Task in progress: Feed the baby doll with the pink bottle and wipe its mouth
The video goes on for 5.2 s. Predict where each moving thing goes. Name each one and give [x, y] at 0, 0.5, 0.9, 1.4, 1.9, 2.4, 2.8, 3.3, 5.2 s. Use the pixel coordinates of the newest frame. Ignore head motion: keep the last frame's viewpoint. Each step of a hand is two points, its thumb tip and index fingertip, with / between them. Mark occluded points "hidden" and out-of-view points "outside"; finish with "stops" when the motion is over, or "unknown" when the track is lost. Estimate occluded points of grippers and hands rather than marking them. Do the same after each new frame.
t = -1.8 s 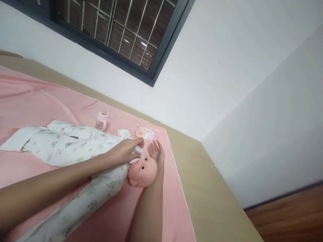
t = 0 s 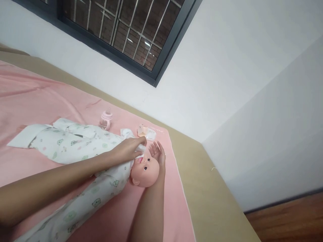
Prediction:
clear bottle cap: hidden hidden hidden hidden [157, 153] [157, 153] [157, 153] [157, 153] [164, 154]
white wipe: [141, 150] [141, 156] [141, 151] [136, 139] [150, 131] [148, 129] [147, 132] [148, 134] [148, 134]
baby doll in white pajamas: [98, 149] [99, 149] [99, 148] [103, 156] stops
left hand: [139, 152]/[143, 148] [139, 157]/[144, 152] [141, 153]/[145, 147] [139, 138]/[141, 132] [116, 109]/[115, 104] [101, 101]/[102, 99] [101, 100]/[100, 99] [103, 117]/[103, 108] [104, 123]/[106, 114]
right hand: [161, 147]/[157, 143] [161, 146]/[155, 143] [162, 146]/[157, 143] [149, 143]/[143, 142] [154, 134]/[150, 136] [150, 130]/[149, 128] [148, 134]/[148, 132] [161, 152]/[165, 147] [164, 153]/[173, 151]

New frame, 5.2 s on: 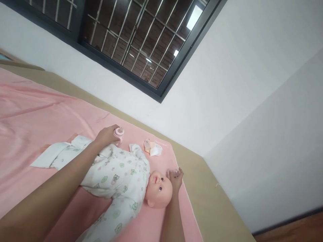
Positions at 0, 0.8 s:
pink baby bottle: [118, 135] [145, 145]
clear bottle cap: [176, 173] [168, 145]
left hand: [118, 140]/[120, 132] [147, 153]/[153, 142]
right hand: [173, 170]/[180, 168] [155, 149]/[167, 135]

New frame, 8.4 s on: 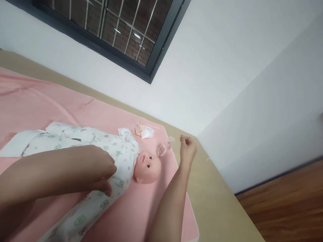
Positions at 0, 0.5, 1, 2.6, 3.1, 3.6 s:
pink baby bottle: [164, 148] [163, 149] [165, 145] [113, 117] [105, 123] [105, 123]
clear bottle cap: [171, 141] [170, 141] [174, 138] [172, 134] [166, 143] [161, 150]
right hand: [182, 135]/[180, 140] [164, 144]/[176, 139] [167, 140]/[178, 135] [165, 136]/[174, 130] unknown

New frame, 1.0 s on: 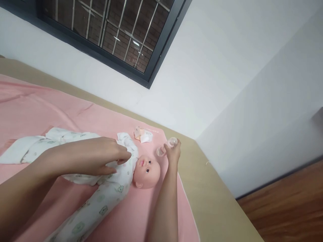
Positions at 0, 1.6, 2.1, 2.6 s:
pink baby bottle: [164, 149] [113, 122] [104, 128] [104, 128]
clear bottle cap: [173, 142] [170, 138] [165, 146] [160, 154]
left hand: [113, 164]/[112, 166] [111, 127]/[116, 116] [103, 133]/[104, 121] [103, 132]/[104, 120]
right hand: [166, 144]/[177, 139] [164, 140]/[172, 134] unknown

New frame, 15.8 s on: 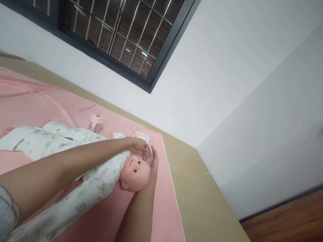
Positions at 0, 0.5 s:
left hand: [147, 154]/[144, 154] [139, 143]/[137, 141]

